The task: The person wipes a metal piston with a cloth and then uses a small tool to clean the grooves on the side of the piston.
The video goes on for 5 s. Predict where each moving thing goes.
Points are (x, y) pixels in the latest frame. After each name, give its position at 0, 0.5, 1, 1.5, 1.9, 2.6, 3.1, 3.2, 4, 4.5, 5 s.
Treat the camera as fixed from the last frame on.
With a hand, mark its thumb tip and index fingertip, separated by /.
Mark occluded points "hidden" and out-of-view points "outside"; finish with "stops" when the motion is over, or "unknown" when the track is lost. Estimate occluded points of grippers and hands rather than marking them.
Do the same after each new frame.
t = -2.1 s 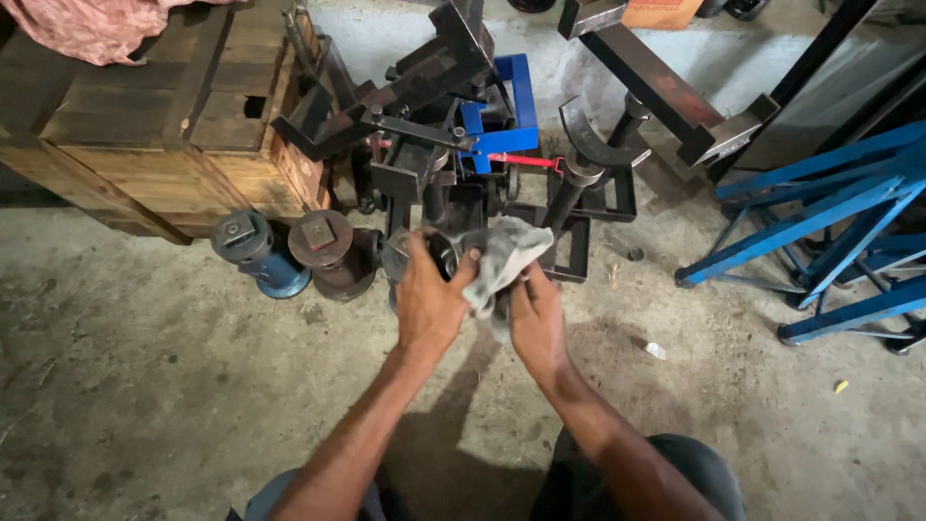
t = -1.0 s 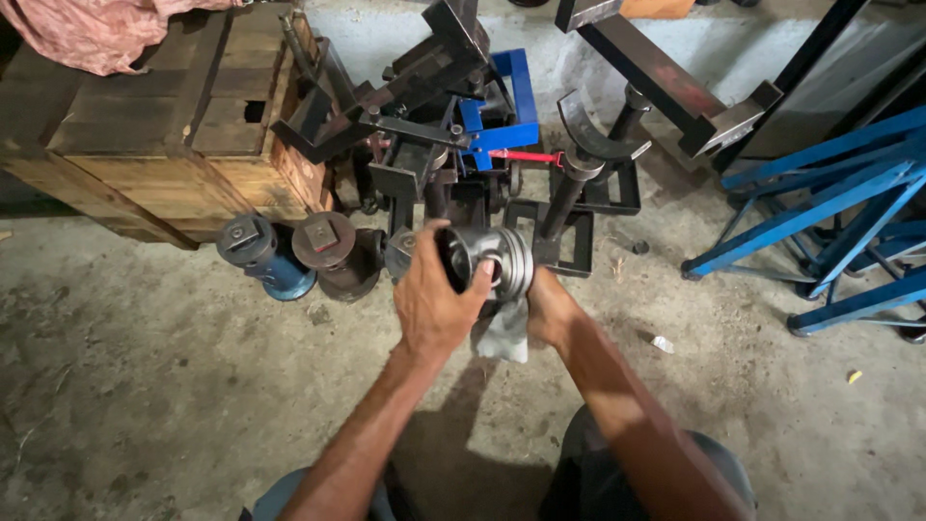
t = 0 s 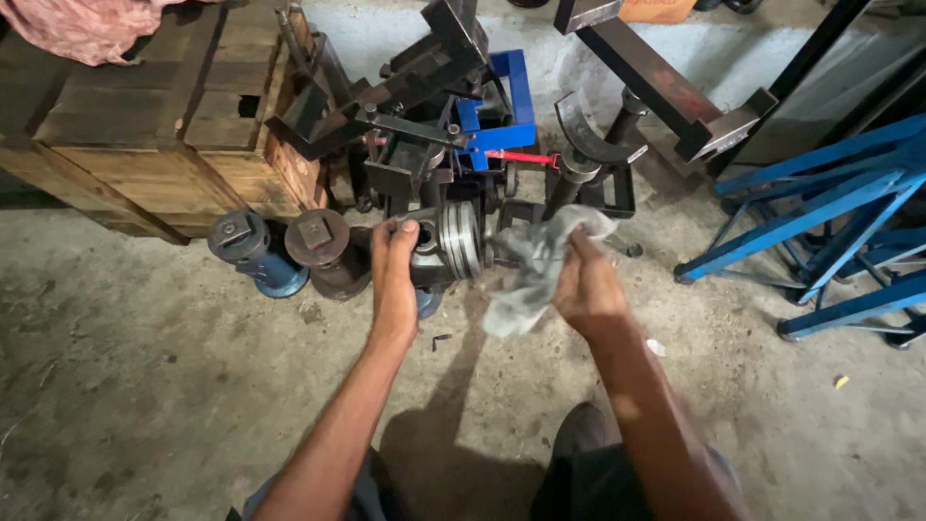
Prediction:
metal piston: (441, 242) (458, 247) (485, 270) (440, 248) (459, 259) (450, 250) (388, 232) (386, 234) (370, 255) (380, 258) (377, 231)
grey cloth rag: (538, 268) (535, 254) (515, 358) (522, 257) (508, 295) (524, 272) (514, 278) (490, 263) (432, 297) stops
left hand: (404, 227)/(413, 225) (424, 225)/(434, 222) (483, 262)/(448, 220) (408, 230)/(410, 209) (437, 238)/(429, 218) (425, 238)/(416, 211) (337, 229)/(357, 219) (332, 228)/(357, 220) (308, 244)/(342, 241) (331, 234)/(362, 235) (333, 210)/(361, 216)
right hand: (569, 236)/(555, 227) (512, 264)/(517, 255) (511, 286)/(495, 285) (540, 247)/(526, 225) (503, 284)/(494, 268) (558, 245)/(544, 233) (534, 240)/(532, 229) (512, 246)/(507, 240) (497, 282)/(494, 277) (489, 292)/(485, 292) (467, 286)/(464, 267)

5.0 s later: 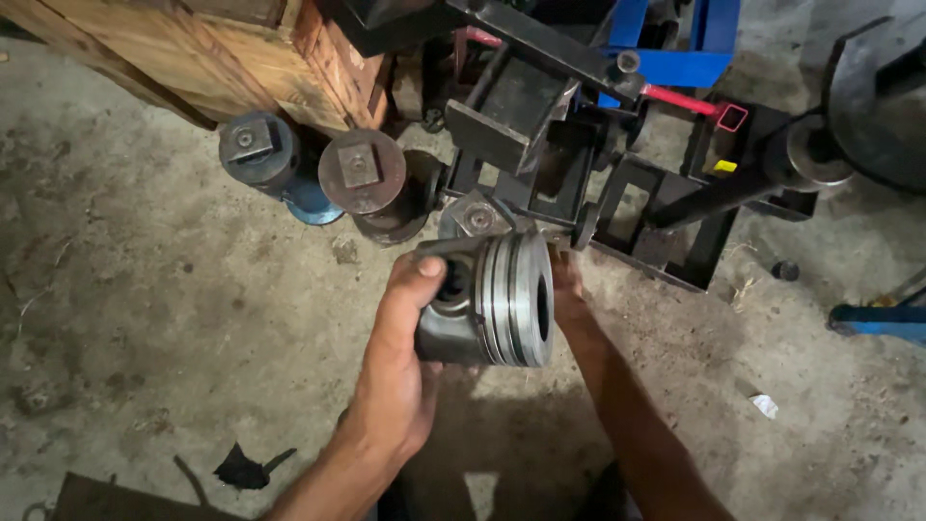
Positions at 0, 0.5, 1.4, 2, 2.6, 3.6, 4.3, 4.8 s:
metal piston: (482, 301) (484, 264) (516, 255) (515, 277) (525, 301) (520, 285) (520, 291) (520, 296)
small reddish piece of sandpaper: hidden hidden (653, 248) (637, 241) (641, 246) (574, 285) (536, 320) (544, 312)
left hand: (422, 265)/(456, 259) (420, 232)/(468, 255) (456, 215)/(495, 204) (454, 231)/(495, 224) (469, 254)/(513, 243) (466, 245)/(495, 250) (467, 247)/(498, 246) (473, 249)/(498, 251)
right hand: (532, 277)/(533, 253) (526, 274)/(527, 254) (674, 259)/(648, 227) (662, 258)/(653, 240) (667, 270)/(655, 243) (605, 313)/(588, 291) (557, 344)/(545, 331) (561, 335)/(546, 322)

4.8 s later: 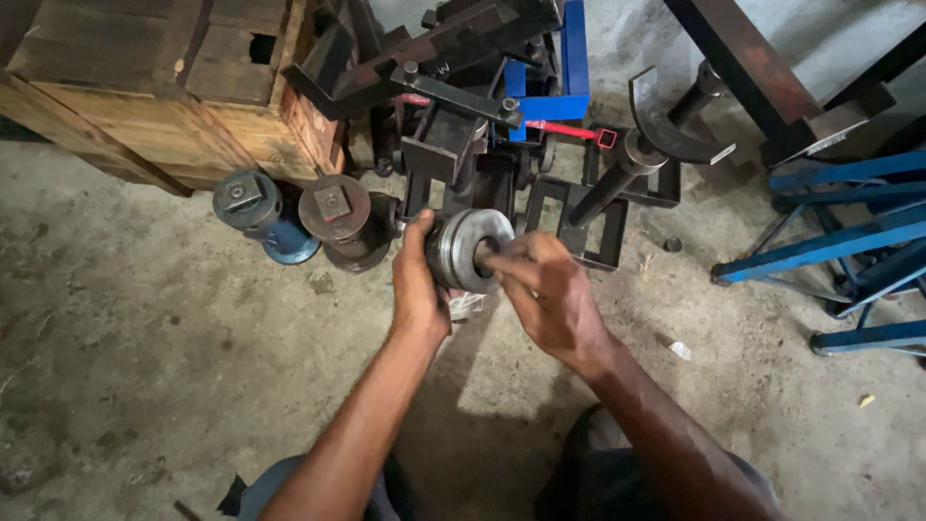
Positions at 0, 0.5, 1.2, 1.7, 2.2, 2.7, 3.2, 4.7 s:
small reddish piece of sandpaper: (485, 253) (504, 240) (496, 246) (496, 253) (499, 256) (504, 253) (500, 250) (499, 246)
left hand: (425, 215)/(447, 218) (433, 217)/(466, 219) (434, 219)/(460, 210) (448, 214)/(480, 222) (451, 214)/(478, 226) (450, 215)/(473, 222) (438, 211)/(467, 217) (434, 211)/(459, 212)
right hand: (501, 270)/(488, 261) (533, 242)/(516, 243) (520, 264)/(505, 246) (509, 273)/(499, 259) (508, 274)/(499, 259) (513, 263)/(504, 254) stops

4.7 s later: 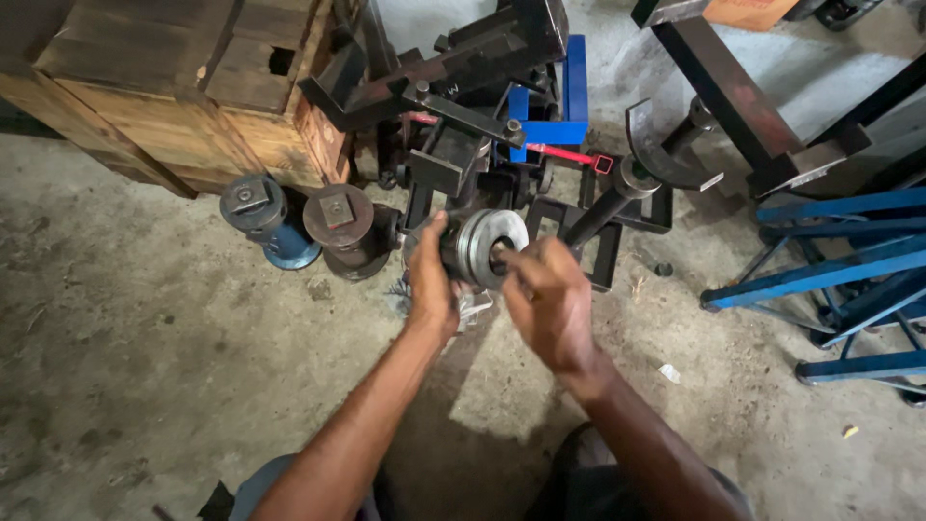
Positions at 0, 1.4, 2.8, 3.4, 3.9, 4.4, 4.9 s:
metal piston: (482, 247) (475, 240) (470, 240) (453, 227) (465, 240) (469, 230) (470, 228)
small reddish piece of sandpaper: (498, 252) (500, 236) (598, 203) (553, 214) (528, 237) (521, 246) (520, 252)
left hand: (437, 217)/(460, 220) (427, 215)/(451, 211) (420, 211)/(454, 202) (401, 208)/(437, 197) (416, 214)/(444, 207) (426, 230)/(448, 218) (421, 212)/(440, 209)
right hand: (509, 272)/(504, 253) (510, 249)/(504, 231) (616, 216)/(600, 199) (568, 227)/(549, 216) (542, 247)/(524, 237) (531, 250)/(514, 238) (528, 267)/(521, 253)

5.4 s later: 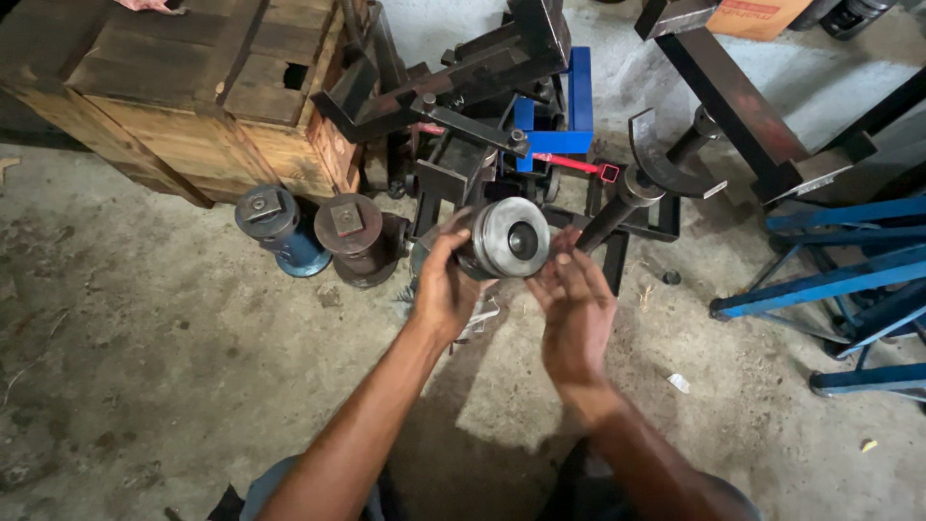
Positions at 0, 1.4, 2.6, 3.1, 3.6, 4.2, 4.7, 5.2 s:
metal piston: (502, 240) (494, 263) (491, 266) (491, 268) (491, 269) (490, 266) (490, 268) (458, 261)
small reddish piece of sandpaper: (560, 246) (520, 256) (513, 261) (518, 260) (518, 260) (513, 261) (520, 259) (572, 235)
left hand: (459, 233)/(472, 205) (453, 234)/(481, 223) (450, 235)/(477, 231) (453, 235)/(481, 233) (454, 235)/(482, 234) (451, 236)/(479, 236) (454, 235)/(482, 234) (410, 208)/(469, 202)
right hand: (567, 261)/(561, 243) (529, 268)/(523, 252) (526, 279)/(517, 262) (525, 269)/(522, 258) (528, 268)/(523, 257) (525, 271)/(518, 259) (529, 268)/(528, 258) (572, 242)/(571, 231)

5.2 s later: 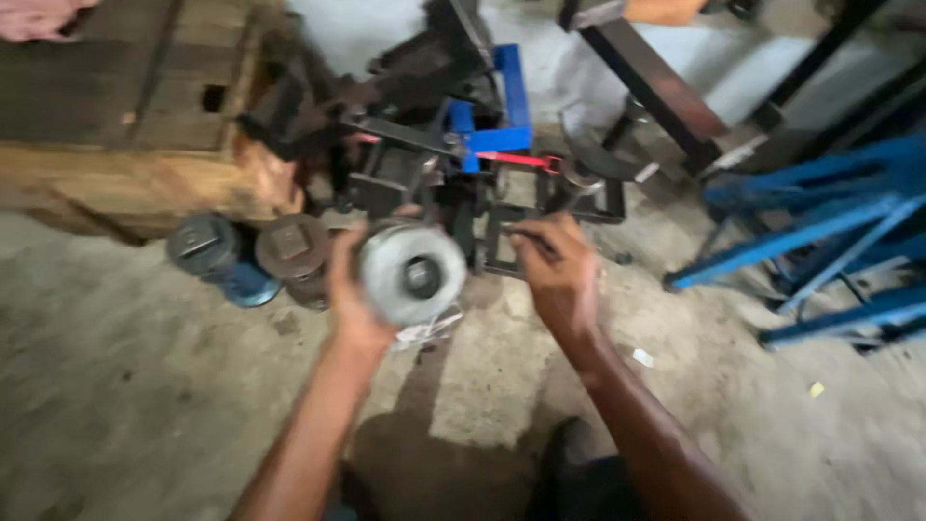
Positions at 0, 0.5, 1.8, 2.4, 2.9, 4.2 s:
metal piston: (409, 272) hidden (430, 282) (433, 280) (437, 284) (469, 273)
small reddish piece of sandpaper: (518, 234) (470, 239) (461, 278) (461, 279) (462, 277) (513, 256)
left hand: (354, 225)/(414, 212) (408, 252)/(486, 250) (383, 254)/(409, 234) (389, 252)/(414, 240) (396, 254)/(419, 251) (422, 273)/(452, 259)
right hand: (519, 241)/(517, 230) (474, 248)/(472, 235) (468, 276)/(469, 268) (467, 286)/(463, 273) (469, 280)/(467, 265) (519, 255)/(507, 245)

